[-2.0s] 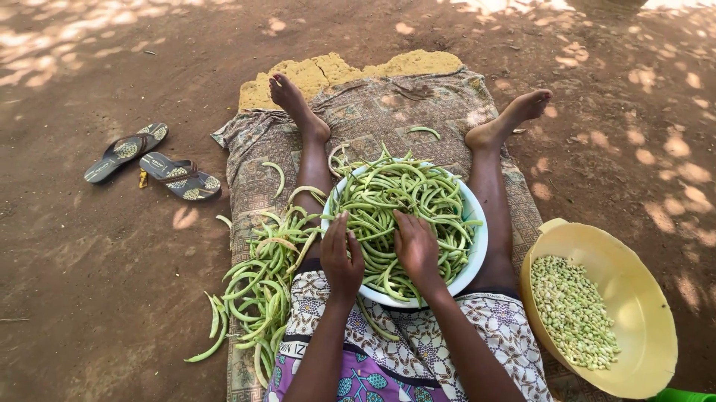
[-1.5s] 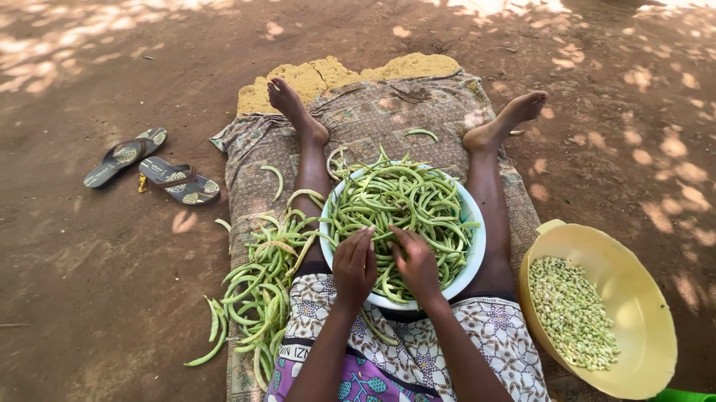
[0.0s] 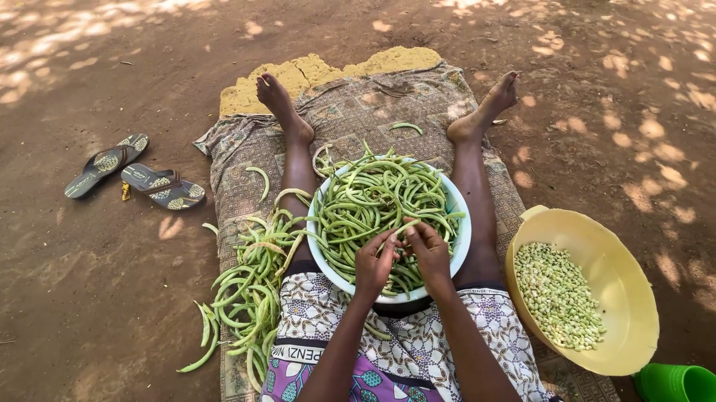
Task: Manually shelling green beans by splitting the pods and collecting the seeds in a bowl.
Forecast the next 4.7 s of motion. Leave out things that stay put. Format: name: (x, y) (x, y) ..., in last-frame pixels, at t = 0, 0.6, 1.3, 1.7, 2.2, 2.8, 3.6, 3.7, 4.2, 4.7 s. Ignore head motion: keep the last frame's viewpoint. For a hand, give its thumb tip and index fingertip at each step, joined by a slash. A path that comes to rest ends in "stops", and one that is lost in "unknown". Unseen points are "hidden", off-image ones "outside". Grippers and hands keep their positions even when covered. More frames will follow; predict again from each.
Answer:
left hand: (393, 237)/(398, 230) (404, 244)/(402, 234) (409, 246)/(417, 260) (399, 240)/(400, 227) (398, 241)/(399, 226) (392, 241)/(396, 229) (388, 237)/(392, 231) (389, 236)/(393, 230) (388, 238)/(394, 235) (387, 239)/(388, 225)
right hand: (410, 228)/(405, 220) (416, 227)/(406, 229) (419, 230)/(403, 236) (413, 231)/(404, 227) (409, 235)/(401, 229) (407, 235)/(398, 235) (407, 234)/(400, 235) (407, 235)/(400, 237) (402, 235)/(400, 241) (413, 234)/(403, 227)

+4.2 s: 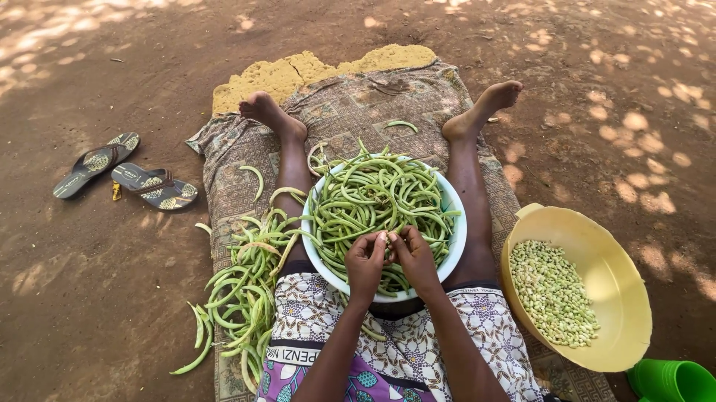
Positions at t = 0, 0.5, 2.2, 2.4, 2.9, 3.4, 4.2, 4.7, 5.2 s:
green bean pod: (388, 236) (390, 232) (346, 231) (343, 229) (343, 230) (342, 229) (340, 229) (363, 231) (376, 240)
left hand: (382, 239)/(387, 235) (380, 239)/(382, 225) (342, 238)/(344, 224) (339, 237)/(341, 223) (338, 238)/(340, 225) (336, 239)/(339, 225) (337, 240)/(340, 226) (359, 240)/(362, 228) (373, 247)/(375, 236)
right hand: (396, 235)/(394, 241) (407, 234)/(397, 227) (489, 100)/(510, 96) (471, 95)/(510, 87) (458, 89)/(507, 88) (463, 91)/(509, 89) (456, 107)/(506, 87) (434, 261)/(451, 251) (380, 256)/(376, 246)

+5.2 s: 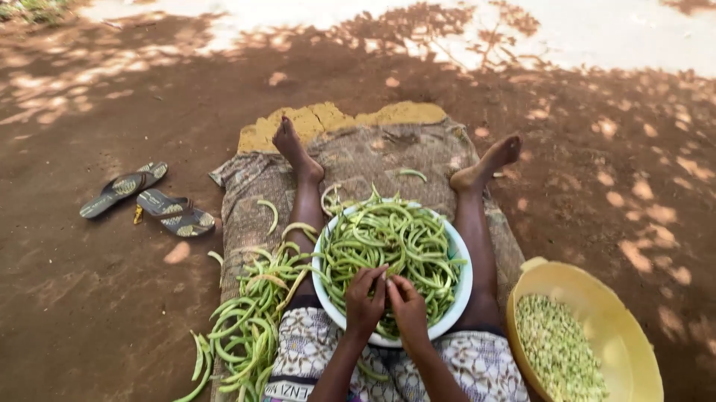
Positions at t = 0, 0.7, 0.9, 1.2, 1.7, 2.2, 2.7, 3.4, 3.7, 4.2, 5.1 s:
green bean pod: (388, 271) (398, 276) (396, 275) (396, 273) (395, 275) (402, 277) (401, 275) (396, 281) (391, 282) (394, 281) (398, 286)
left hand: (385, 278)/(387, 267) (392, 281)/(397, 268) (388, 279)/(395, 267) (390, 280)/(394, 269) (391, 286)/(393, 274) (396, 287)/(400, 279) (395, 284)/(399, 267) (388, 287)/(391, 276) (386, 286)/(391, 277) (391, 286)/(404, 285) (393, 290)/(402, 297)
right hand: (390, 288)/(387, 278) (406, 280)/(397, 277) (404, 280)/(395, 278) (400, 281)/(393, 281) (397, 285)/(397, 285) (409, 282)/(402, 279) (401, 287)/(395, 290) (390, 303)/(393, 299) (394, 298)/(392, 291) (399, 295)/(388, 291) (402, 294)/(394, 303)

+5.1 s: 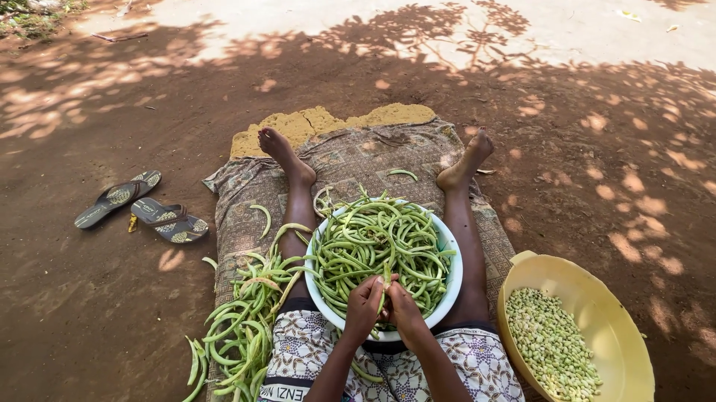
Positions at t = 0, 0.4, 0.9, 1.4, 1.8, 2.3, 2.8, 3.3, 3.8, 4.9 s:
left hand: (380, 284)/(390, 290) (378, 280)/(392, 274) (367, 274)/(383, 276) (378, 278)/(393, 274) (379, 281)/(394, 279) (385, 282)/(394, 272) (377, 278)/(383, 268) (381, 279)/(389, 270) (373, 274)/(385, 266) (377, 277)/(381, 266)
right hand: (391, 287)/(383, 297) (386, 283)/(371, 291) (375, 301)/(374, 295) (383, 291)/(381, 289) (396, 286)/(383, 290) (389, 285)/(377, 287) (394, 278)/(383, 275) (389, 284)/(382, 280) (384, 283)/(378, 292) (387, 278)/(376, 288)

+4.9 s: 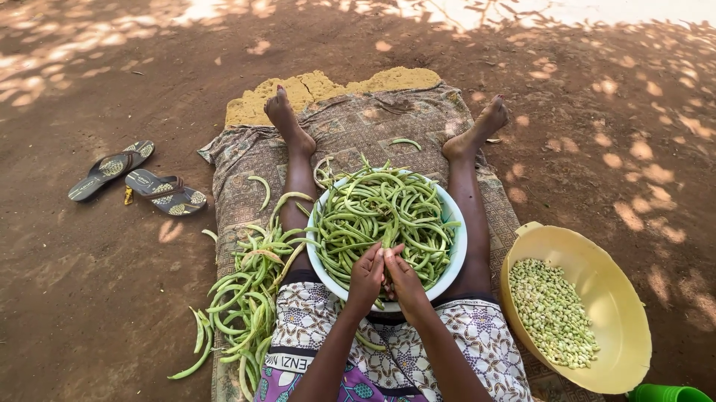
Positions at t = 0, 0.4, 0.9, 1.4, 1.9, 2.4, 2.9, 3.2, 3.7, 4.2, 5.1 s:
green bean pod: (387, 248) (388, 251) (383, 253) (382, 248) (378, 252) (368, 245) stops
handful of pale bean seeds: hidden hidden (390, 284) (391, 283) (392, 282) (482, 262) hidden hidden hidden hidden hidden
left hand: (379, 253)/(383, 242) (380, 254)/(382, 240) (373, 249)/(377, 235) (374, 250)/(379, 235) (369, 249)/(376, 233) (362, 243)/(369, 229) stops
right hand: (389, 253)/(378, 264) (389, 267)/(384, 268) (392, 262)/(382, 262) (386, 260)/(380, 265) (392, 259)/(382, 262) (496, 247)/(485, 251) (567, 274)/(557, 265) (678, 329)/(623, 331) (502, 100)/(501, 101) (483, 102)/(512, 98) (468, 105)/(508, 95)

